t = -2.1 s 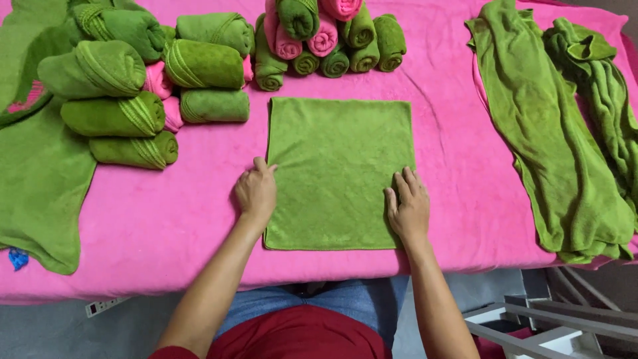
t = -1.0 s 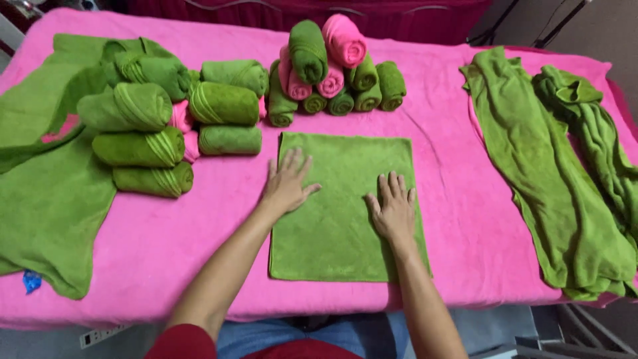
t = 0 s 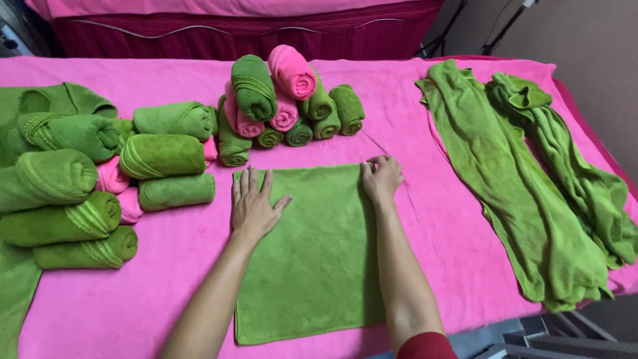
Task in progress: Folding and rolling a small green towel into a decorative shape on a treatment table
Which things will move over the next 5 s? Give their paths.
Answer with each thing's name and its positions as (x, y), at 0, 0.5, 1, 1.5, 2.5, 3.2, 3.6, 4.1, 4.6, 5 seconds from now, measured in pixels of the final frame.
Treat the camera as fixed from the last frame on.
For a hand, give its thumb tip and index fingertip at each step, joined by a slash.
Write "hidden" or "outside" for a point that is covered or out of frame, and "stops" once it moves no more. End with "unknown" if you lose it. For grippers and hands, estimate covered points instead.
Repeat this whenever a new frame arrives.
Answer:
small green towel: (307, 251) (306, 249) (308, 251) (308, 251) (308, 251) (308, 251) (308, 251) (311, 263) (308, 252) (337, 224)
left hand: (292, 195)/(270, 173) (282, 192)/(257, 172) (298, 204)/(285, 177) (289, 199)/(280, 175) (288, 264)/(262, 228) (285, 305)/(276, 267) (230, 283)/(233, 259) (263, 204)/(251, 181) (251, 188)/(248, 169) (244, 183)/(248, 182)
right hand: (363, 163)/(370, 163) (362, 163)/(368, 157) (347, 174)/(360, 157) (306, 181)/(308, 163) (335, 246)/(352, 220) (337, 280)/(352, 249) (377, 278)/(393, 258) (245, 343)/(238, 334) (259, 340)/(244, 326) (370, 195)/(370, 172)

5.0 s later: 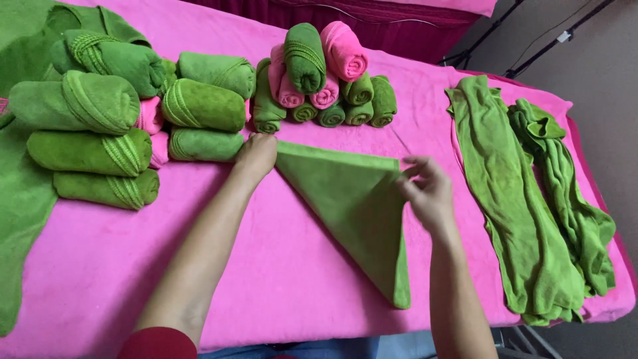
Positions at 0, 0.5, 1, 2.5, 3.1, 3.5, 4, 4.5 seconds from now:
small green towel: (359, 204) (360, 192) (359, 192) (367, 187) stops
left hand: (267, 150)/(270, 150) (269, 145)/(270, 141) (273, 137)/(267, 135) (317, 175)/(309, 150) (324, 182)/(309, 152) (332, 189)/(311, 151) (327, 181)/(312, 151) (280, 155)/(275, 139)
right hand: (398, 183)/(402, 161) (394, 159)/(397, 150) (390, 160)/(401, 150) (401, 254)/(413, 241) (355, 272)/(370, 243) (374, 238)/(376, 224) (366, 173)/(378, 161) (347, 187)/(367, 170)

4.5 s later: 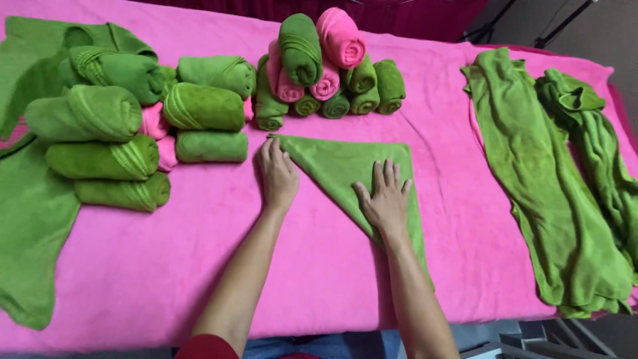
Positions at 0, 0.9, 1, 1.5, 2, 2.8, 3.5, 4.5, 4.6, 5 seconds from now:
left hand: (285, 156)/(279, 140) (318, 167)/(304, 149) (336, 187)/(323, 162) (325, 176)/(307, 147) (328, 181)/(308, 147) (326, 175)/(306, 146) (326, 179)/(304, 146) (317, 172)/(304, 147) stops
right hand: (354, 184)/(376, 165) (351, 183)/(373, 164) (352, 184)/(374, 164) (355, 179)/(375, 160) (365, 157)/(386, 145) (404, 256)/(413, 240) (389, 160)/(396, 144) (392, 164)/(401, 150) (390, 167)/(400, 151) (389, 182)/(395, 164)

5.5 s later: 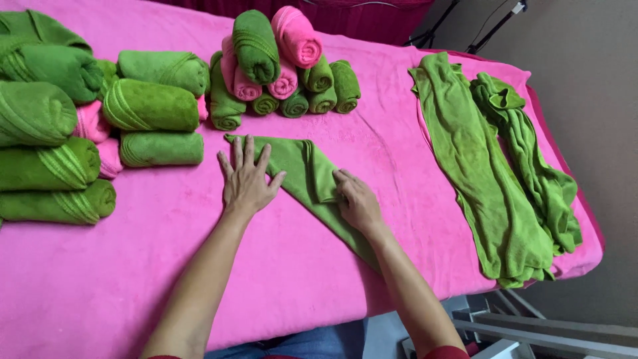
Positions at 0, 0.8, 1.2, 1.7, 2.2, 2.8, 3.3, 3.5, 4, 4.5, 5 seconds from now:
small green towel: (314, 186) (332, 194) (335, 193) (340, 198) (332, 194) (332, 194) (332, 195) (340, 200) (327, 256) (315, 264) (286, 243)
left hand: (284, 173)/(269, 147) (329, 181)/(322, 154) (320, 195)/(313, 151) (324, 197)/(321, 155) (327, 197)/(317, 157) (329, 201)/(330, 170) (331, 236)/(329, 185) (327, 232)/(330, 184) (296, 273)/(325, 256) (310, 258)/(311, 247) (282, 228)/(283, 207)
right hand: (341, 195)/(340, 192) (353, 195)/(350, 186) (366, 204)/(359, 197) (360, 208)/(357, 199) (322, 216)/(343, 182) (368, 258)/(384, 238) (371, 244)/(374, 252) (374, 241)/(376, 245) (396, 312)/(383, 279) (360, 238)/(383, 238) (309, 142)/(296, 148)

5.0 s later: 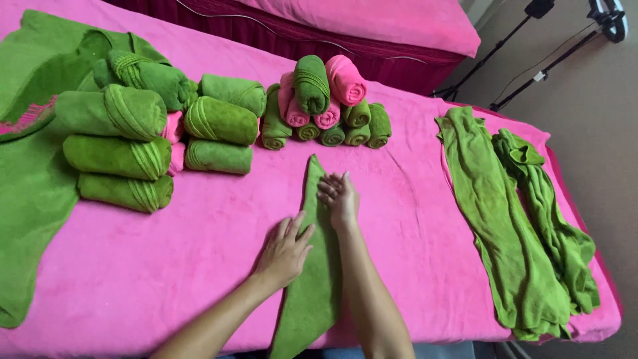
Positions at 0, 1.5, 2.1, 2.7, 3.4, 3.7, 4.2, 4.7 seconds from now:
small green towel: (315, 259) (330, 261) (330, 261) (332, 253) (331, 250) (330, 259) (328, 256) (329, 242)
left hand: (311, 245)/(314, 226) (289, 345)/(305, 312) (282, 357)/(297, 349) (303, 328)/(314, 310) (309, 340)/(317, 312) outside/(311, 341) (270, 337)/(311, 314) (301, 276)/(295, 269)
right hand: (344, 171)/(330, 174) (315, 230)/(332, 204) outside/(299, 321) (324, 337)/(335, 311) (317, 329)/(325, 319) (313, 343)/(319, 316) (320, 330)/(321, 313) (321, 313)/(333, 314)

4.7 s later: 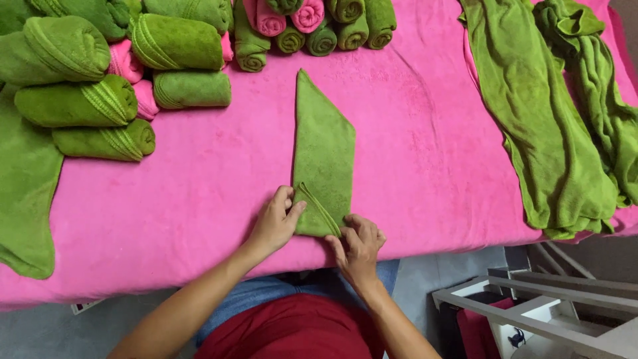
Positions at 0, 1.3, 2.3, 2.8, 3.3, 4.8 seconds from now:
left hand: (302, 203)/(297, 198) (305, 226)/(314, 199) (299, 213)/(313, 197) (305, 234)/(314, 193) (308, 235)/(319, 202) (302, 209)/(309, 191)
right hand: (327, 235)/(339, 235) (301, 251)/(307, 218) (319, 231)/(316, 226) (308, 223)/(303, 221) (322, 227)/(323, 224) (309, 217)/(309, 206)

